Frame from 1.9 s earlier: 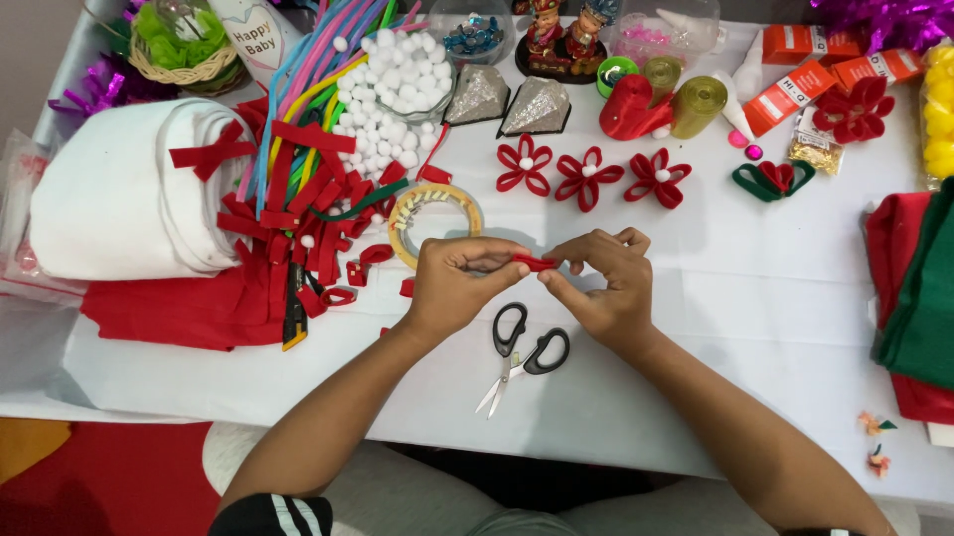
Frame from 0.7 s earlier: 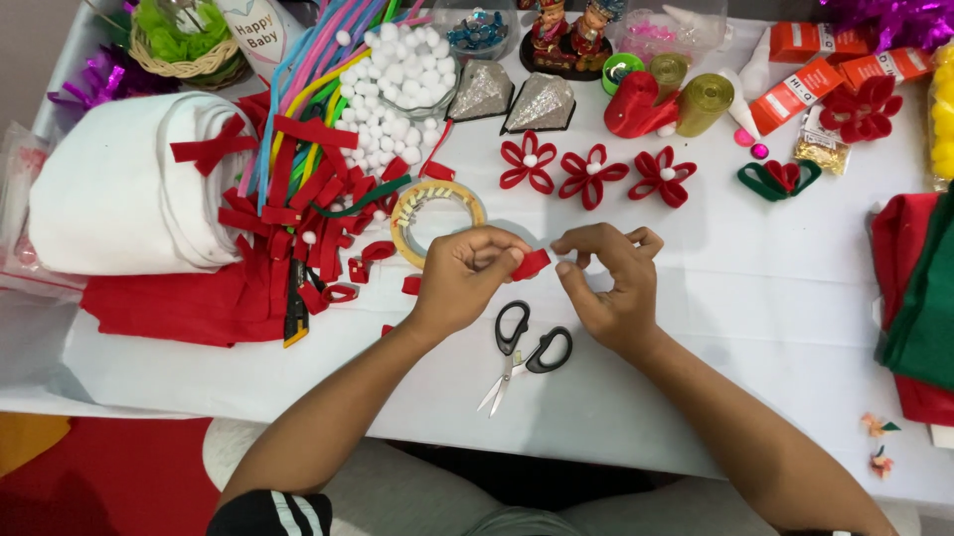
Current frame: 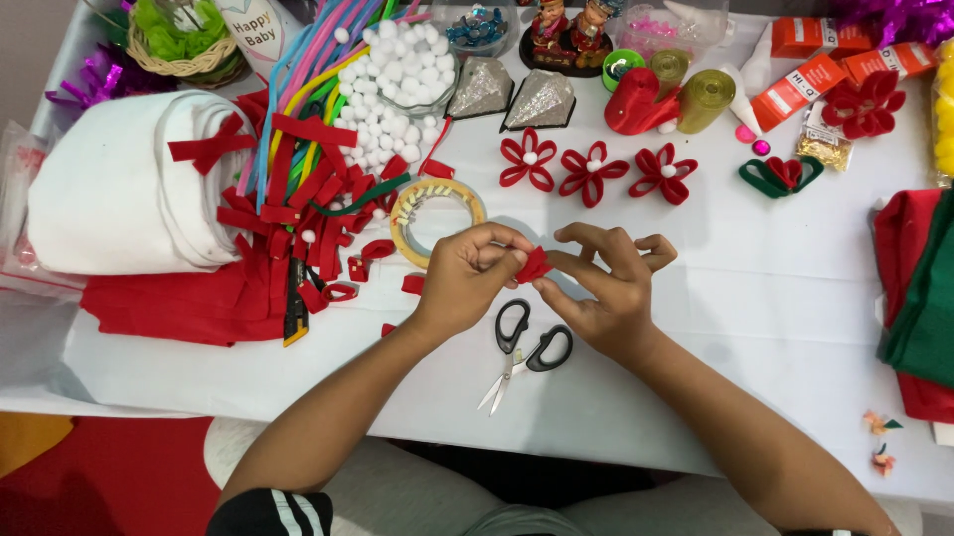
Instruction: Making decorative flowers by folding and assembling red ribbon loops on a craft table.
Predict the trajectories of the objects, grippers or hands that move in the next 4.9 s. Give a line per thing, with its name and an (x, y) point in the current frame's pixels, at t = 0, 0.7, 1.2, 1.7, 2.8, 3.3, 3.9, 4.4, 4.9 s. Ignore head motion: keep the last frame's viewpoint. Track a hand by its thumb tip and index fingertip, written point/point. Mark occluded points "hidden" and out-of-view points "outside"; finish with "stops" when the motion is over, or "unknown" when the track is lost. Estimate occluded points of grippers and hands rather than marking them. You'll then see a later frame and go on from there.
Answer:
left hand: (521, 255)/(530, 244) (529, 260)/(531, 251) (532, 264)/(531, 246) (532, 265)/(531, 248) (533, 267)/(529, 244) (530, 265)/(528, 246) (529, 278)/(522, 270) stops
right hand: (532, 272)/(539, 262) (536, 277)/(560, 263) (544, 266)/(554, 269) (541, 266)/(554, 268) (537, 267)/(552, 269) (536, 268)/(551, 275) (441, 221)/(441, 222) (427, 215)/(433, 216) (422, 214)/(432, 215)

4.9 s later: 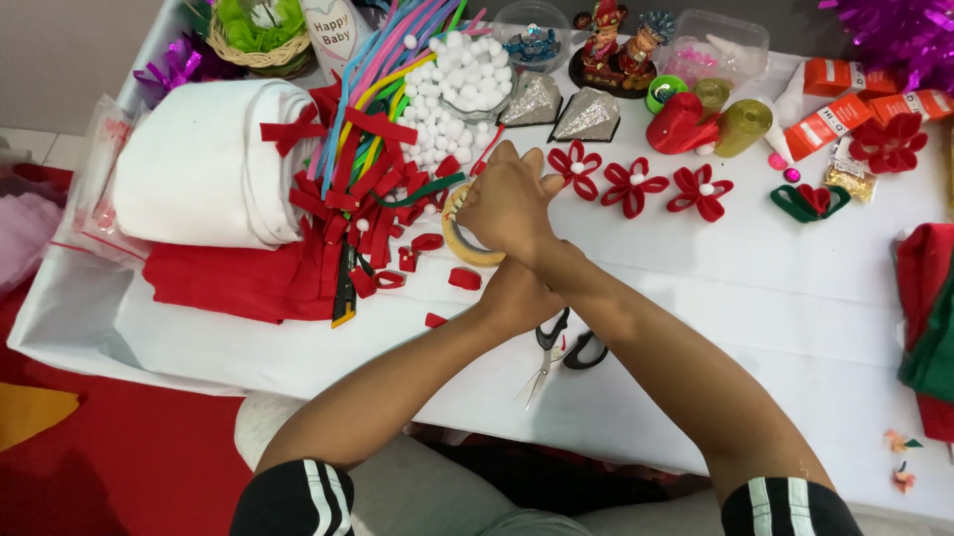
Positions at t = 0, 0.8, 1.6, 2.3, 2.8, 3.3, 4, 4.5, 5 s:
left hand: (578, 277)/(562, 274) (577, 278)/(560, 275) (578, 268)/(582, 254) (587, 263)/(585, 248) (592, 270)/(593, 256) (597, 282)/(602, 266) stops
right hand: (470, 211)/(481, 212) (467, 201)/(478, 199) (595, 281)/(624, 251) (628, 263)/(632, 254) (612, 277)/(616, 281) (610, 290)/(620, 292) (610, 287)/(622, 292) (617, 283)/(619, 282) (614, 281)/(614, 284)

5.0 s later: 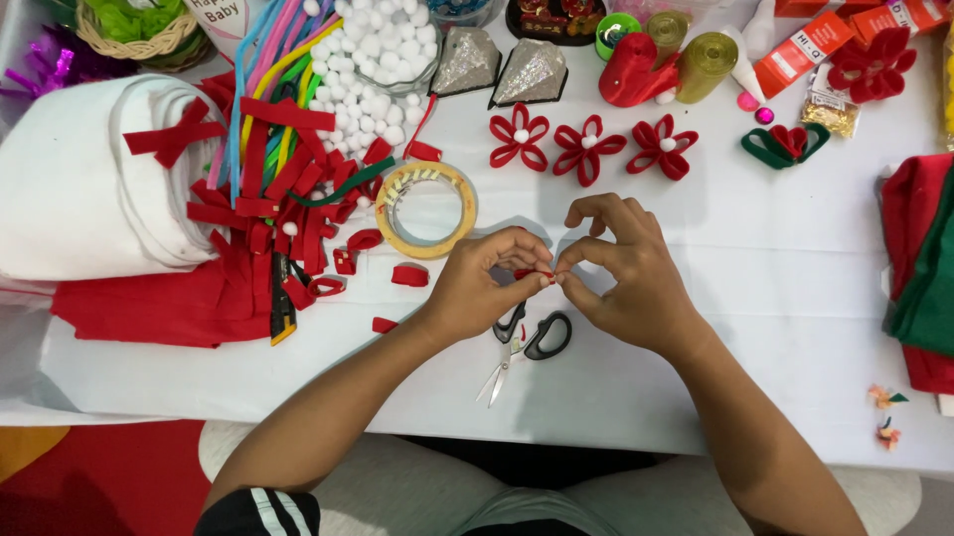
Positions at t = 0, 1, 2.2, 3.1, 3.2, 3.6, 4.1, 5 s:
red ribbon loop: (537, 275) (533, 268) (538, 273) (539, 273) (538, 272) (550, 287) (553, 293) (533, 272)
left hand: (548, 278)/(549, 257) (548, 272)/(542, 254) (552, 277)/(547, 261) (551, 274)/(548, 267) (550, 274)/(547, 269) (549, 280)/(548, 279) (552, 291)/(552, 284) (551, 275)/(535, 263)
right hand: (564, 271)/(563, 276) (566, 261)/(563, 260) (562, 270)/(557, 270) (558, 274)/(549, 282) (557, 274)/(551, 284) (554, 279)/(553, 286) (551, 293)/(553, 286) (551, 270)/(555, 269)

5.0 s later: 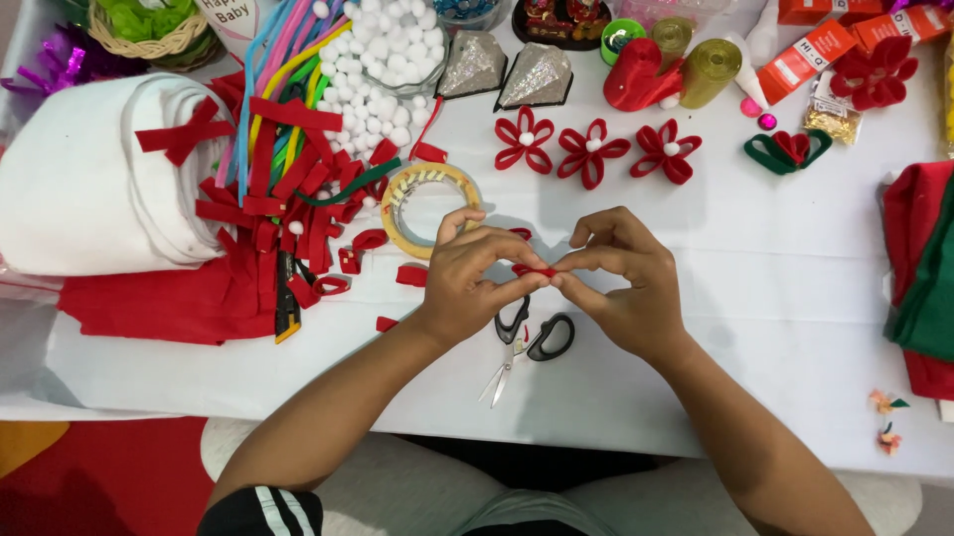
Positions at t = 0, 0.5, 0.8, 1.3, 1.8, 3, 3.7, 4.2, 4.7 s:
red ribbon loop: (535, 271) (544, 256) (551, 268) (546, 261) (555, 253) (569, 236) (570, 261) (576, 255) (576, 255)
red ribbon loop: (519, 234) (519, 234) (519, 234) (519, 234) (519, 234) (547, 273) (541, 270) (536, 269) (532, 268)
left hand: (552, 274)/(537, 262) (542, 262)/(531, 232) (550, 273)/(543, 246) (541, 265)/(537, 258) (479, 233)/(510, 230) (543, 258)/(540, 234) (538, 259)/(536, 258) (528, 246)/(523, 250) (526, 246)/(521, 251)
right hand: (553, 269)/(556, 268) (554, 260)/(561, 236) (555, 256)/(555, 259) (552, 268)/(566, 257) (568, 251)/(577, 251) (572, 244)/(587, 252) (568, 259)/(563, 253) (545, 340)/(511, 313) (539, 359)/(539, 346)

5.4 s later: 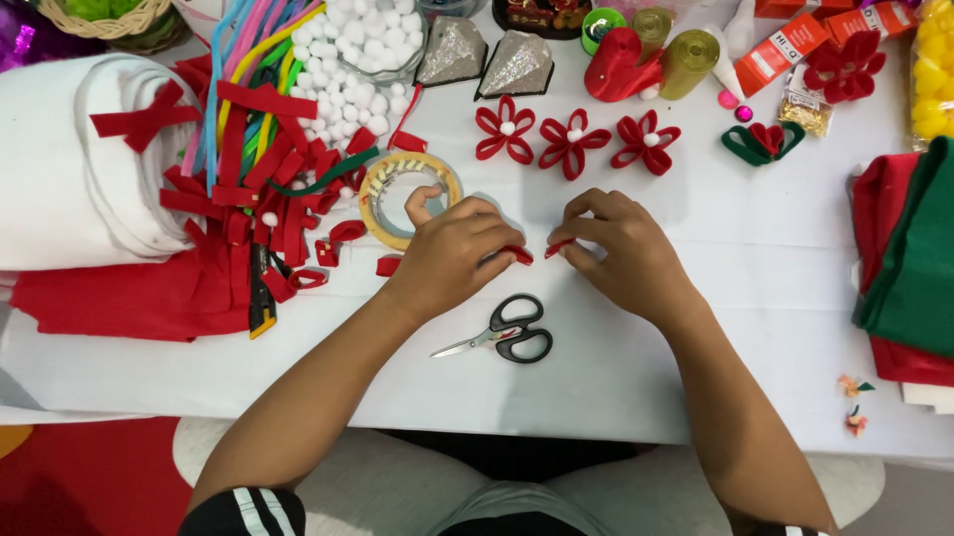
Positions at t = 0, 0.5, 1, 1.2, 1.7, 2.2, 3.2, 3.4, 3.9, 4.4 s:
red ribbon loop: (559, 247) (545, 256) (542, 250) (542, 250) (542, 250) (542, 250) (540, 258) (536, 256) (538, 252) (535, 248)
black-handled scissors: (501, 333) (501, 333) (501, 333) (499, 332) (678, 212) (715, 244) (723, 248) stops
left hand: (512, 251)/(521, 240) (518, 251)/(520, 242) (514, 251)/(519, 238) (509, 248)/(518, 239) (501, 236)/(510, 237) (498, 235)/(508, 238) (507, 253)/(518, 246) (510, 252)/(519, 244) (516, 259)/(512, 260) (519, 257)/(517, 257)
right hand: (563, 245)/(556, 240) (543, 249)/(541, 247) (518, 327)/(519, 308) (516, 334)/(515, 314) (685, 243)/(710, 237) (702, 262)/(760, 268) (535, 255)/(541, 250) (532, 255)/(534, 246) (540, 252)/(549, 249) (537, 253)/(543, 254)

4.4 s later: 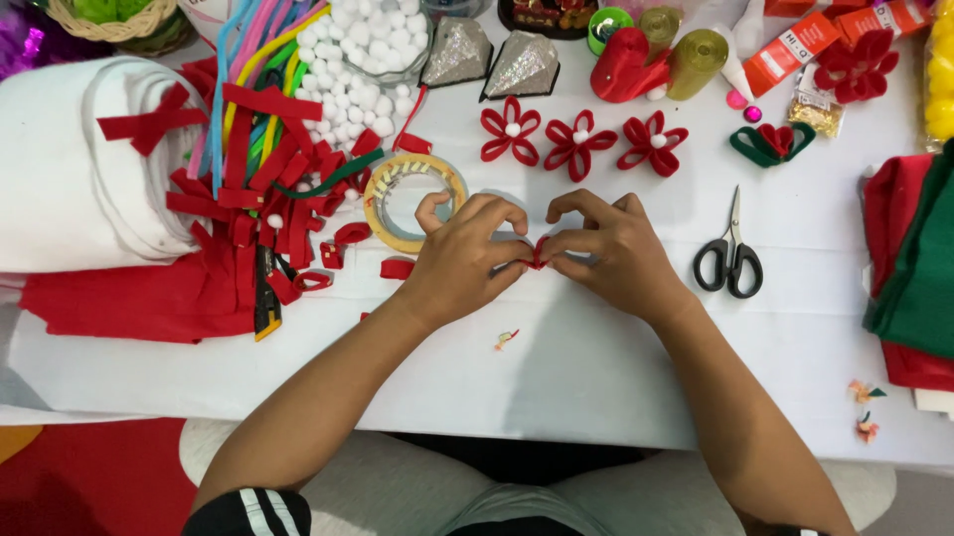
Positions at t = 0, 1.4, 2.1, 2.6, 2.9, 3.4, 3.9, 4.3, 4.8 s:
red ribbon loop: (352, 232) (352, 232) (342, 199) (334, 171) (328, 152) (539, 260) stops
left hand: (525, 259)/(522, 259) (532, 263)/(524, 258) (347, 202)/(364, 190) (354, 244)/(351, 231) (353, 156)/(344, 147) (537, 263)/(530, 252) (524, 253)/(522, 249) stops
right hand: (543, 254)/(549, 256) (544, 251)/(548, 253) (566, 247)/(554, 242) (558, 249)/(548, 245) (562, 243)/(553, 241) (537, 261)/(541, 249) (553, 246)/(552, 247) (544, 255)/(542, 259) (543, 254)/(547, 263)

